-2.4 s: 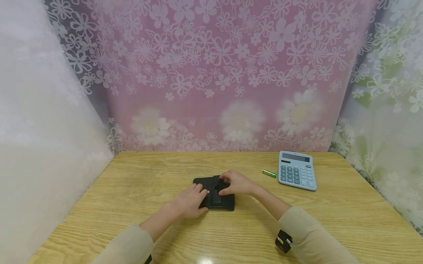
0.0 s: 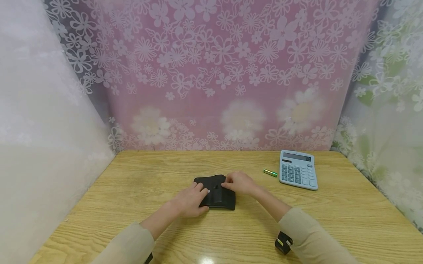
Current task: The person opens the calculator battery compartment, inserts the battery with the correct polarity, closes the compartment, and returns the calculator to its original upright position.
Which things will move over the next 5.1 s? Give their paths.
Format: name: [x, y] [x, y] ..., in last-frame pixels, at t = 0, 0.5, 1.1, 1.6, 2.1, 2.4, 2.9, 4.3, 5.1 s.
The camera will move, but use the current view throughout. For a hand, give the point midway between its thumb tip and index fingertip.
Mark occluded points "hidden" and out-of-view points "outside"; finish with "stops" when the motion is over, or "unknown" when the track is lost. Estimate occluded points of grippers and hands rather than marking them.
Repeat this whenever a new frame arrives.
right hand: [228, 185] [228, 187] [229, 186] [229, 187] [230, 187] [231, 189] [234, 184] [238, 185] [239, 183]

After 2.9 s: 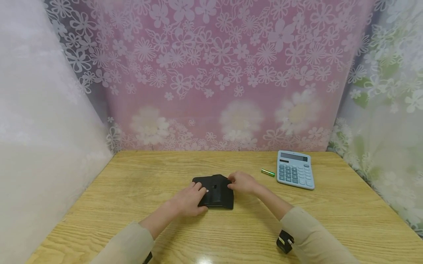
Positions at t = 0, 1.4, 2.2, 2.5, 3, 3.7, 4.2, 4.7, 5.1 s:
black calculator: [213, 192] [214, 192] [215, 189] [217, 183] [226, 177] [245, 177] [270, 186] [293, 199] [305, 210]
black battery cover: [217, 190] [216, 189] [218, 185] [220, 178] hidden hidden hidden hidden hidden
left hand: [212, 200] [209, 198] [209, 194] [210, 189] [218, 186] [235, 188] [257, 196] [278, 207] [289, 220]
right hand: [232, 183] [236, 185] [237, 182] [238, 175] [248, 170] [272, 169] [297, 177] [316, 185] [323, 194]

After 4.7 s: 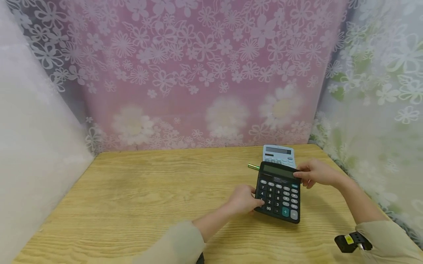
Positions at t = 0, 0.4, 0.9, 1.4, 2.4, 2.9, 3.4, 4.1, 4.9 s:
black calculator: [278, 192] [289, 202] [289, 206] [289, 207] stops
left hand: [265, 200] [275, 212] [276, 214] [276, 214] [264, 179] [270, 169] [270, 168] [268, 169] [267, 160]
right hand: [299, 177] [305, 185] [305, 189] [302, 190] [302, 160] [299, 147] [293, 148] [293, 153] [296, 146]

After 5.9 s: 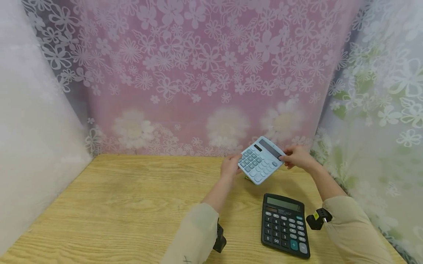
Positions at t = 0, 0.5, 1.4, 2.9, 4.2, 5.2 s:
light blue calculator: [261, 160] [245, 162] [221, 165] [206, 173] [197, 188] [194, 197]
light blue battery cover: hidden hidden hidden hidden [206, 184] [202, 193]
left hand: [245, 154] [228, 151] [208, 147] [197, 178] [185, 188] [181, 200]
right hand: [283, 158] [266, 164] [240, 170] [231, 170] [221, 183] [215, 193]

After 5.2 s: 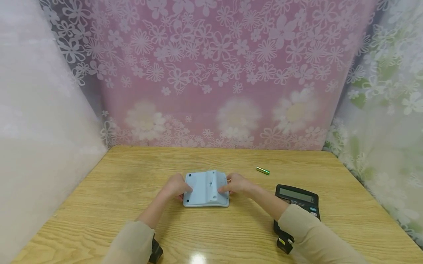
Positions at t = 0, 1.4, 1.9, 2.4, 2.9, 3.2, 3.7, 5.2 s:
light blue battery cover: [213, 185] [213, 187] [213, 189] [212, 189] [212, 188] [212, 188] [212, 187] [223, 176]
left hand: [193, 191] [202, 196] [205, 199] stops
right hand: [226, 185] [221, 186] [219, 185] [219, 185] [219, 186] [219, 185] [218, 185] [228, 174]

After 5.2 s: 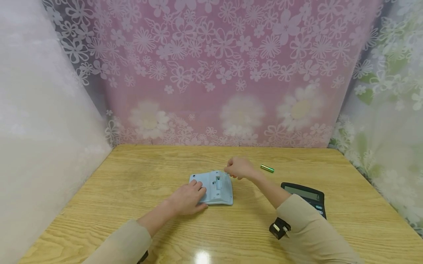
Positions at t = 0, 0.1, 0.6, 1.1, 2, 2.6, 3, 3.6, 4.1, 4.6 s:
light blue battery cover: [227, 175] [233, 172] hidden hidden [248, 182] stops
green battery: [267, 169] [267, 169] [267, 169] [267, 169] hidden hidden hidden hidden [256, 154] [242, 163]
right hand: [231, 173] [237, 169] [251, 175] [249, 180] [262, 161] [265, 162] [263, 164] [262, 162] [261, 156] [245, 161]

